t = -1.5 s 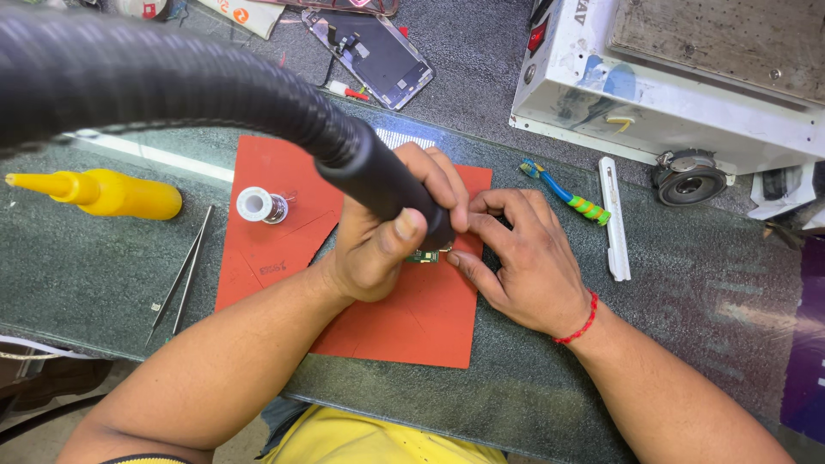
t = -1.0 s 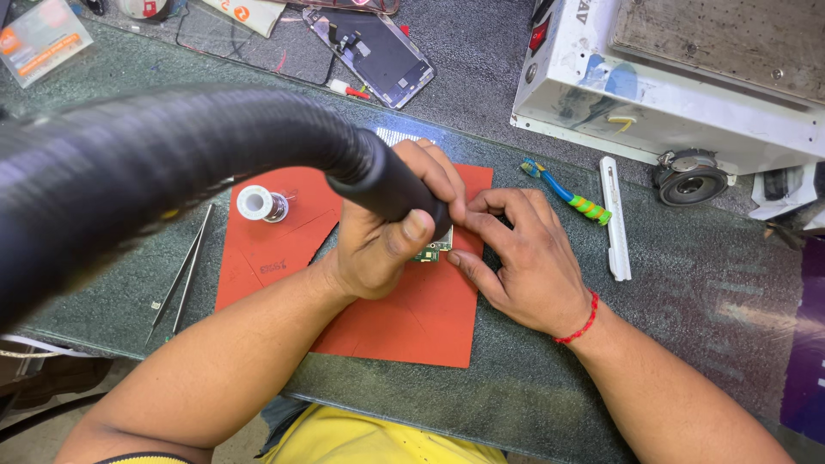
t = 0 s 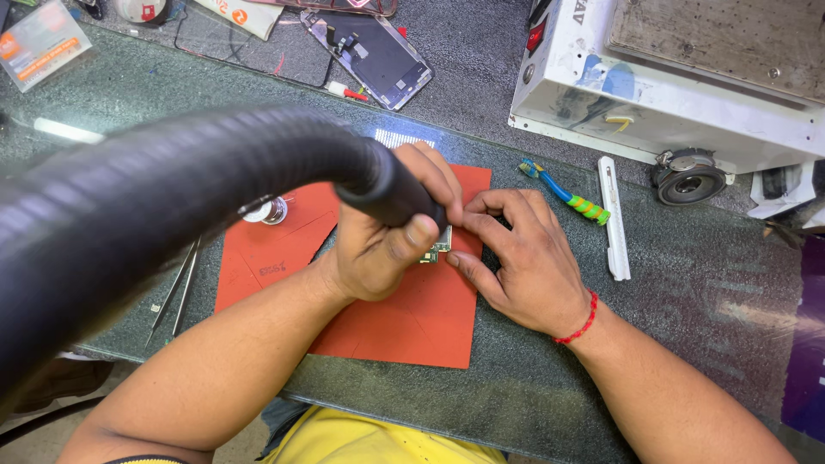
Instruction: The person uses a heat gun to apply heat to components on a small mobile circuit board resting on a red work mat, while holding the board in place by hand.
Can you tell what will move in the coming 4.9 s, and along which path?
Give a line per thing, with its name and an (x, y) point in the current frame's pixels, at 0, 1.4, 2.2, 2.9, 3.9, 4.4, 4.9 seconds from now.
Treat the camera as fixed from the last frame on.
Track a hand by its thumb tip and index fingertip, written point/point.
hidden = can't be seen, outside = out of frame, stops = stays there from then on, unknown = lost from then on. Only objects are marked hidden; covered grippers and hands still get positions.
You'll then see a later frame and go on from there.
black heat gun with ribbed hose: (392, 193) (387, 167) (389, 177) (400, 186) (381, 211) (378, 214) (377, 206)
left hand: (428, 228)/(443, 198) (418, 187)/(440, 186) (417, 207)/(438, 198) (430, 222)/(441, 212) (413, 245)/(434, 216) (415, 245)/(432, 218) (418, 239)/(434, 213)
right hand: (453, 259)/(460, 222) (452, 261)/(455, 217) (451, 263)/(456, 220) (450, 263)/(457, 221) (452, 273)/(458, 233) stops

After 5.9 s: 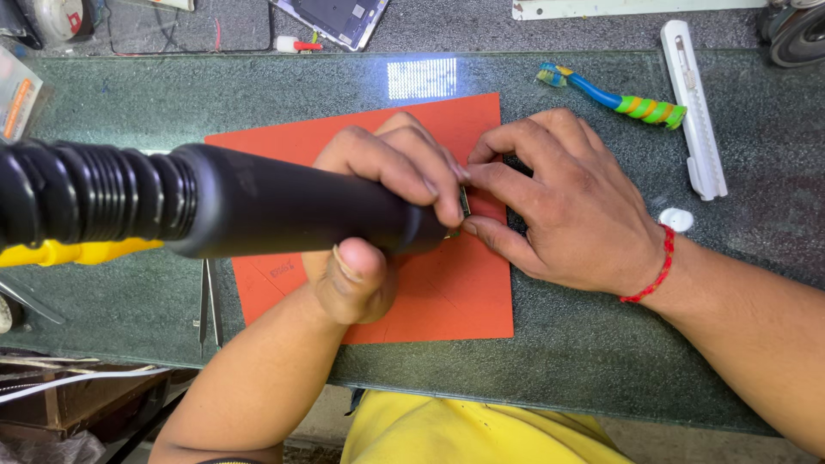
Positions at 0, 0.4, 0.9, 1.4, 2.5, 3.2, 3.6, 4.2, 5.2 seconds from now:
black heat gun with ribbed hose: (303, 209) (290, 210) (287, 193) (294, 215) (312, 234) (332, 255) (340, 255) (322, 228) (315, 240)
left hand: (361, 259)/(415, 188) (357, 249)/(400, 171) (346, 242)/(397, 175) (357, 262)/(408, 191) (369, 268)/(407, 191) (396, 296)/(430, 215) (398, 291)/(431, 210) (371, 275)/(421, 208) (377, 279)/(423, 201)

